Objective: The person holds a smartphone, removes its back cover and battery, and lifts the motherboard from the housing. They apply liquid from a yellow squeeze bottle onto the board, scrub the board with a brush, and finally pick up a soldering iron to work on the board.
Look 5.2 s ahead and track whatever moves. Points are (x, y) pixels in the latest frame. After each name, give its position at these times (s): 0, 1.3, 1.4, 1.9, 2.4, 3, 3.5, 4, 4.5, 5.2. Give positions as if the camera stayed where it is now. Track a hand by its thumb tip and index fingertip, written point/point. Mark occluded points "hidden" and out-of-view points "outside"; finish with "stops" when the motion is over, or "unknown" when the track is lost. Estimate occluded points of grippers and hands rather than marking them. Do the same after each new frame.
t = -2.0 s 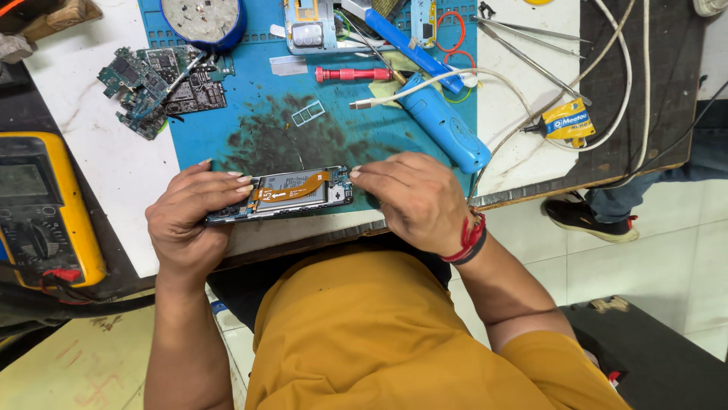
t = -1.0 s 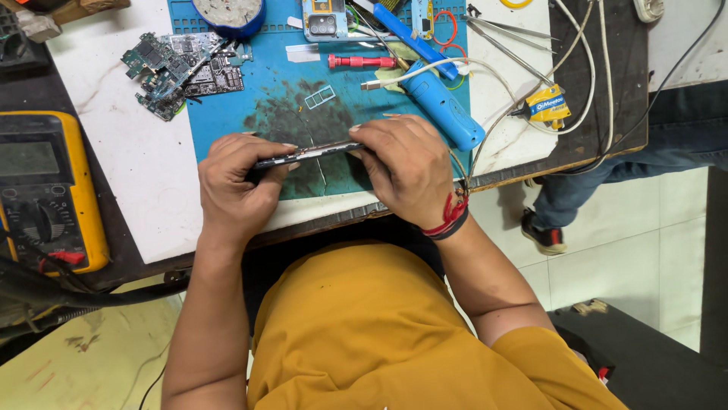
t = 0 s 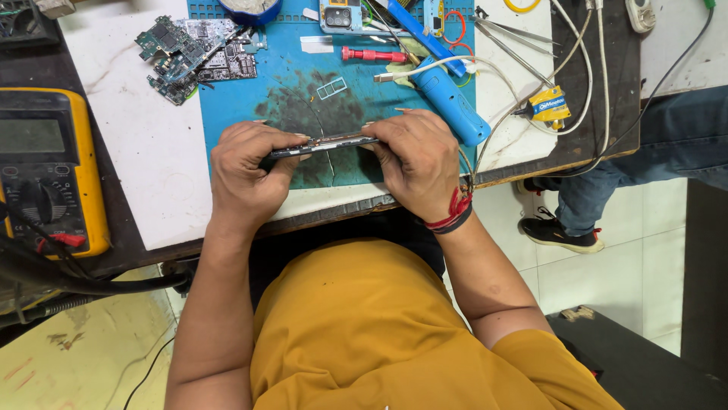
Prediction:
opened smartphone with orange flex cable: (324, 145) (323, 141) (323, 141) (323, 140) (323, 139) (323, 139) (324, 139) (340, 148) stops
braided charging cable with white plug: (468, 164) (465, 166) (465, 166) (465, 168) (466, 167) (465, 168) (465, 168) (447, 165) stops
left hand: (303, 153)/(300, 141) (302, 149)/(300, 139) (301, 149)/(299, 139) (301, 149)/(300, 137) (303, 148)/(300, 138) (303, 148)/(301, 138) (302, 149)/(300, 138) (319, 187)/(307, 148) (332, 187)/(317, 154) (323, 186)/(291, 117)
right hand: (369, 141)/(369, 128) (371, 137)/(371, 124) (371, 137)/(371, 124) (368, 136)/(371, 122) (369, 136)/(370, 123) (370, 137)/(371, 123) (372, 138)/(372, 125) (376, 173)/(370, 155) (365, 186)/(371, 164) (387, 160)/(389, 145)

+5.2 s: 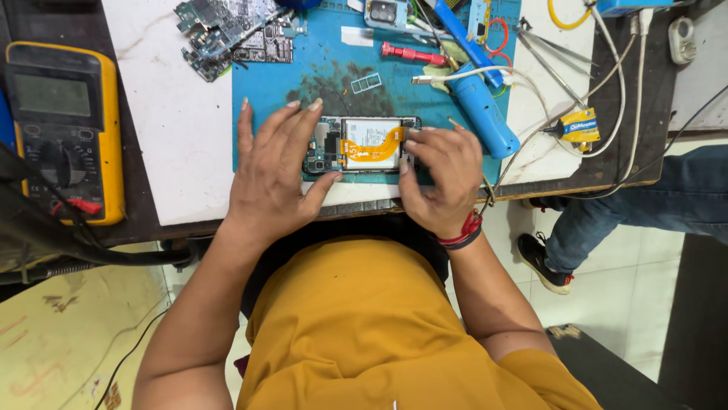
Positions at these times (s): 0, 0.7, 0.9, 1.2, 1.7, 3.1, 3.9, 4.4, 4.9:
opened smartphone with orange flex cable: (363, 143) (362, 142) (363, 140) (365, 132) (363, 133) (363, 126) (363, 124) (364, 126) (347, 132)
left hand: (337, 178)/(315, 105) (325, 153)/(304, 82) (327, 149)/(291, 79) (318, 157)/(283, 103) (316, 154)/(282, 99) (322, 155)/(289, 104) stops
right hand: (405, 161)/(411, 146) (389, 164)/(400, 146) (357, 185)/(370, 158) (335, 187)/(345, 151) (345, 177)/(352, 164) (351, 172)/(359, 165) (348, 171)/(353, 161) (354, 163)/(358, 149) (344, 159)/(359, 144)

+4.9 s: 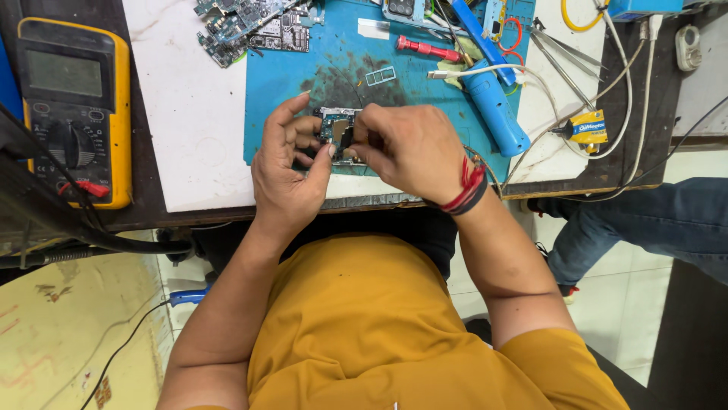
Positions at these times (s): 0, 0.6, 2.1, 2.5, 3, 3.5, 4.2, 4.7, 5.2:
opened smartphone with orange flex cable: (357, 125) (377, 115) (399, 87) stops
blue phone motherboard: (338, 136) (306, 120) (351, 154) (350, 154) (355, 153) (357, 154) (359, 161) (357, 152) (323, 126)
left hand: (331, 148)/(301, 95) (304, 134)/(283, 95) (346, 174)/(354, 155) (347, 171)/(354, 155) (351, 169)/(354, 149) (352, 174)/(354, 155) (357, 180)/(358, 158) (353, 170)/(355, 152) (320, 143)/(326, 129)
right hand: (351, 153)/(367, 138) (383, 150)/(406, 90) (367, 158)/(382, 144) (370, 157)/(380, 149) (372, 159)/(378, 151) (374, 157)/(379, 153) (376, 159)/(395, 160) (364, 185)/(395, 194) (489, 84)/(493, 75)

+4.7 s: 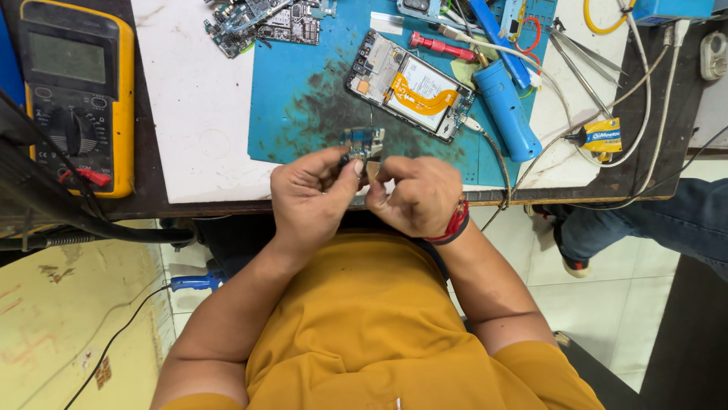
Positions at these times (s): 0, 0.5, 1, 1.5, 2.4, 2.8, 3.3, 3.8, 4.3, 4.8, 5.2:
blue phone motherboard: (363, 148) (330, 120) (318, 127) (309, 114) (324, 115) stops
yellow squeeze bottle: hidden hidden hidden outside (409, 121) (408, 122) (408, 122) (407, 126) (408, 130) (407, 125) (410, 124)
left hand: (358, 166)/(361, 148) (325, 138)/(332, 124) (314, 150)/(320, 126) (302, 135)/(288, 95) (316, 132)/(283, 68) (318, 133)/(289, 68) (318, 132)/(291, 68) (316, 129)/(288, 67) stops
right hand: (369, 182)/(399, 193) (502, 85)/(508, 76) unknown

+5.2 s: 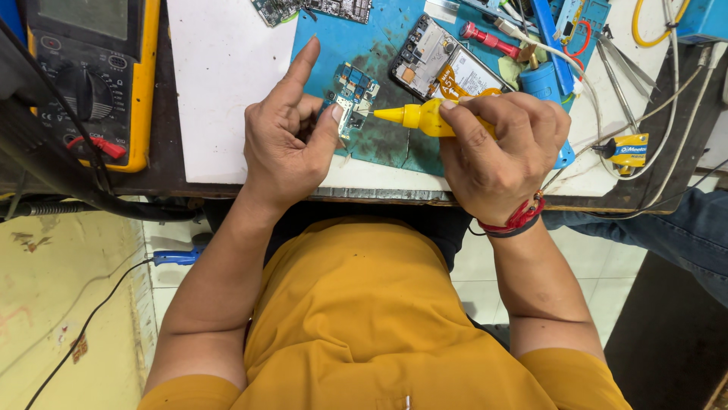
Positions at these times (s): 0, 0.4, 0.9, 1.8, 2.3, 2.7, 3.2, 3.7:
yellow squeeze bottle: (440, 117) (442, 120) (445, 123) (443, 128) (439, 132) (433, 132) (428, 129) (431, 124)
right hand: (455, 124)/(446, 105) (459, 127)/(447, 107) (462, 130)/(451, 108) (460, 134)/(450, 118) (458, 137)/(449, 120) (454, 136)/(443, 120) (450, 133)/(438, 116) (450, 130)/(441, 110)

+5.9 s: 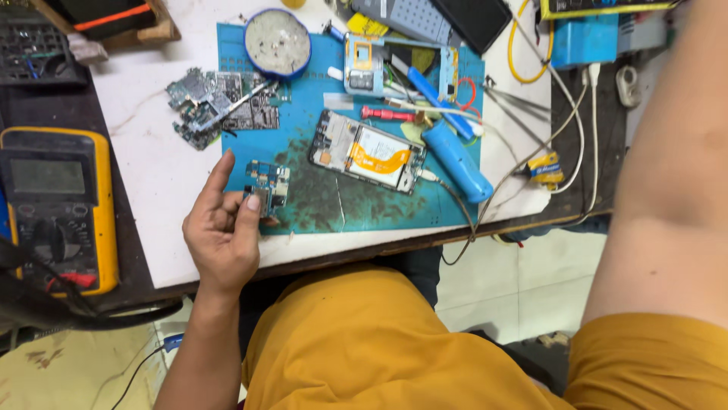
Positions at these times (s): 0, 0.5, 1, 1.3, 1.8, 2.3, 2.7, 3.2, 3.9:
blue phone motherboard: (266, 188) (269, 195) (286, 180) (289, 178) (304, 193) (307, 197) (329, 209) (336, 214) (335, 217)
small white-handled brush: hidden hidden hidden (366, 269) (349, 202) (354, 208) (368, 221) (366, 239) (369, 227)
left hand: (253, 197)/(228, 153) (256, 205)/(230, 161) (273, 192)/(243, 147) (278, 190)/(246, 145) (299, 213)/(254, 168) (300, 218)/(261, 175) (318, 225)/(288, 172) (320, 228)/(298, 176) (323, 232)/(280, 175)

